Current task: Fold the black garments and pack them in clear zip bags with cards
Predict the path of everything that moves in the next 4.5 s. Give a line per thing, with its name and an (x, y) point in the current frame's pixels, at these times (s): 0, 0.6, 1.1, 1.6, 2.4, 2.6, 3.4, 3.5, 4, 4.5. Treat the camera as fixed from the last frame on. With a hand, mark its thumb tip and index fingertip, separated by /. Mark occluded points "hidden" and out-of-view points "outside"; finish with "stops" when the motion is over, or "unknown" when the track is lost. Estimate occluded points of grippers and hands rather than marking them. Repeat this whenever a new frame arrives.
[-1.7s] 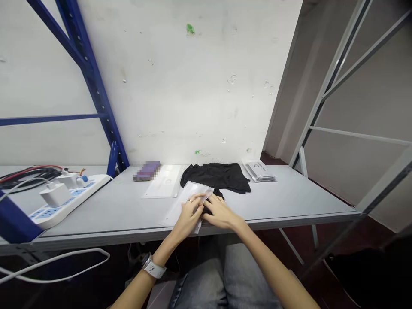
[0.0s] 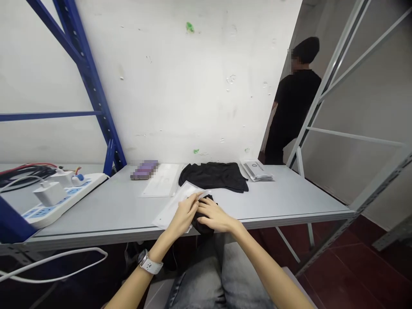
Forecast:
black garment: (205, 215) (209, 212) (215, 207) (212, 197) (209, 198) (208, 196) (209, 194) (210, 194) (210, 194) (210, 204)
clear zip bag with logo card: (180, 206) (197, 191) (207, 192) (201, 189) (204, 196) (204, 195) (207, 193) (207, 194) (210, 194) (209, 205)
left hand: (198, 201)/(205, 195) (199, 206)/(203, 201) (197, 213)/(202, 206) (197, 211)/(203, 205) (202, 216)/(208, 218) (200, 215)/(207, 213) (197, 214)/(200, 217) (198, 215)/(199, 218) (197, 214)/(192, 222) (186, 219)/(187, 217)
right hand: (197, 219)/(190, 215) (202, 204)/(202, 192) (209, 217)/(210, 198) (203, 198)/(202, 187) (211, 203)/(203, 194) (211, 198)/(207, 192) (215, 200)/(209, 189) (216, 206)/(212, 197) (205, 213)/(206, 219) (235, 214)/(232, 210)

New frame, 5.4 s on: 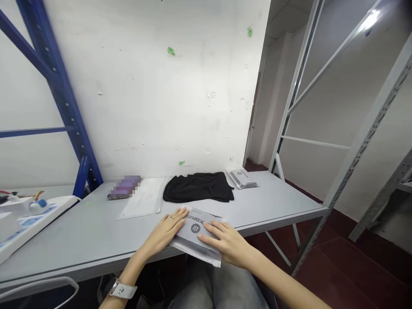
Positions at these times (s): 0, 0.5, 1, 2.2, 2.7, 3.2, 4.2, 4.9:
black garment: (198, 232) (261, 160) (234, 178) hidden hidden hidden hidden hidden
clear zip bag with logo card: (198, 233) (261, 159) (234, 177) (245, 172) stops
black garment: (198, 187) (198, 187) (198, 187) (201, 187) (202, 180) (203, 183) (205, 213) (204, 209)
left hand: (184, 221)/(189, 209) (180, 215)/(184, 208) (183, 213)/(185, 203) (171, 204)/(182, 198) (176, 187)/(179, 185) (178, 187)/(182, 187) (162, 225)/(165, 226) (161, 208)/(160, 206)
right hand: (214, 253)/(200, 236) (266, 174)/(264, 164) (241, 198)/(232, 185) (234, 200)/(228, 196) (230, 169)/(226, 169) (229, 166)/(225, 164) (250, 231)/(246, 228) (234, 188)/(234, 185)

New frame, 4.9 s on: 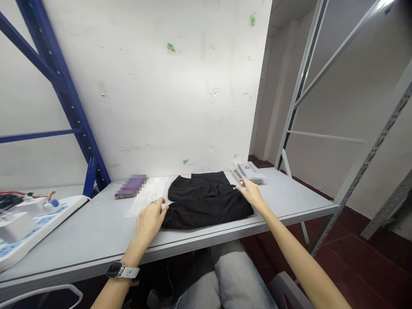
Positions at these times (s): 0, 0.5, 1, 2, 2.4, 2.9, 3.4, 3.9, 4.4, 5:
black garment: (207, 208) (204, 208) (215, 209) (201, 215) (200, 216) (195, 217) (211, 217) (217, 211) (212, 217) (207, 217)
clear zip bag with logo card: (149, 195) (149, 195) (149, 195) (149, 195) (149, 195) (149, 195) (134, 227) (165, 236) (179, 224) (179, 226)
left hand: (165, 206)/(164, 204) (163, 209)/(164, 208) (201, 194)/(202, 191) (200, 203)/(204, 187) (206, 215)/(205, 204) (165, 198)/(160, 197) (158, 228)/(154, 237) (187, 234)/(185, 243) (197, 218)/(195, 227) (200, 216)/(204, 223)
right hand: (238, 185)/(238, 182) (205, 226)/(201, 212) (227, 200)/(233, 187) (234, 199)/(234, 188) (227, 204)/(226, 193) (187, 231)/(189, 209) (209, 244)/(204, 215) (218, 215)/(214, 200) (213, 235)/(203, 220) (196, 236)/(187, 231)

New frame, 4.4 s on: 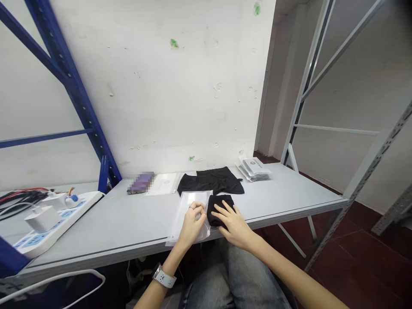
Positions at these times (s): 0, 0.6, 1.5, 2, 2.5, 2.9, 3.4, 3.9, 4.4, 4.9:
black garment: (220, 210) (215, 211) (215, 212) (231, 201) (231, 206) (228, 205) (221, 202) (221, 200) (220, 208) (216, 200)
clear zip bag with logo card: (190, 216) (189, 218) (193, 211) (212, 193) (212, 194) (208, 195) (203, 194) (206, 194) (211, 195) (211, 196)
left hand: (205, 212)/(204, 219) (208, 210)/(212, 216) (209, 208)/(213, 198) (226, 208)/(234, 200) (224, 213)/(234, 204) (222, 204)/(227, 194) (216, 202)/(221, 195) (218, 203)/(224, 196) (214, 209)/(220, 200) (212, 211)/(220, 201)
right hand: (221, 228)/(211, 213) (205, 228)/(196, 224) (211, 229)/(202, 213) (224, 215)/(216, 200) (223, 218)/(214, 204) (218, 210)/(214, 202) (217, 211)/(215, 204) (215, 207)/(210, 200) (217, 218)/(217, 206) (214, 205)/(212, 202)

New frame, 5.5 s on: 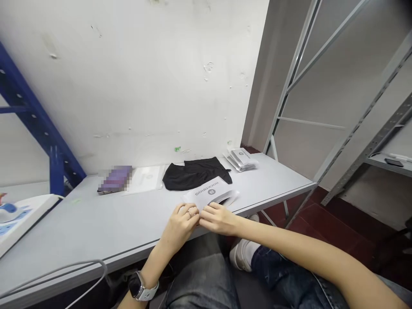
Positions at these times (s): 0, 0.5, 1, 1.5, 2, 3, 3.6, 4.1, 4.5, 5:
black garment: (209, 196) (201, 196) (203, 205) (204, 205) (226, 180) hidden hidden hidden hidden hidden
clear zip bag with logo card: (209, 196) (201, 199) (201, 205) (203, 205) (226, 180) (245, 154) stops
black garment: (196, 173) (196, 173) (196, 173) (196, 173) (196, 173) (195, 175) (210, 191) (212, 193) (208, 193) (205, 194)
left hand: (198, 215)/(200, 220) (172, 213)/(173, 218) (205, 200)/(203, 189) (199, 199)/(195, 188) (180, 185)/(181, 180) (181, 194)/(188, 189) (173, 206)/(182, 204) (175, 186)/(174, 190) (173, 190)/(171, 187) (176, 194)/(173, 199)
right hand: (201, 221)/(204, 221) (228, 207)/(231, 207) (206, 220)/(200, 197) (223, 224)/(205, 209) (238, 174)/(237, 176) (228, 188)/(223, 183) (253, 205)/(248, 206) (250, 176)/(248, 178) (221, 192)/(217, 181) (230, 186)/(226, 177)

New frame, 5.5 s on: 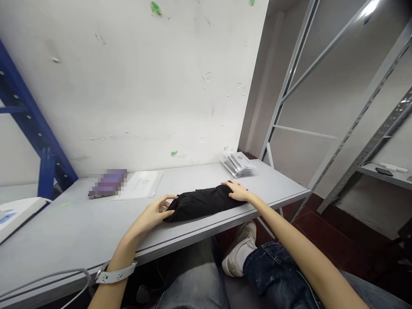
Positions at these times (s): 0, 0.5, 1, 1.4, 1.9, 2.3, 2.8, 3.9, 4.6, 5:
black garment: (203, 202) (208, 202) (201, 203) (200, 201) (200, 202) (199, 200) (202, 196) (195, 201) (194, 207) (199, 200)
left hand: (177, 209)/(179, 200) (174, 206)/(174, 201) (158, 205)/(162, 193) (183, 219)/(190, 216) (187, 209)/(193, 203) (191, 232)/(195, 212) (186, 198)/(184, 191) (190, 214)/(188, 190) (174, 197)/(174, 186) (163, 191)/(160, 186)
right hand: (232, 193)/(223, 184) (236, 185)/(235, 188) (218, 209)/(218, 210) (224, 199)/(213, 191) (209, 241)/(187, 215) (213, 224)/(195, 216) (207, 188)/(205, 182) (207, 211)/(203, 210) (208, 205)/(203, 192) (205, 208)/(203, 209)

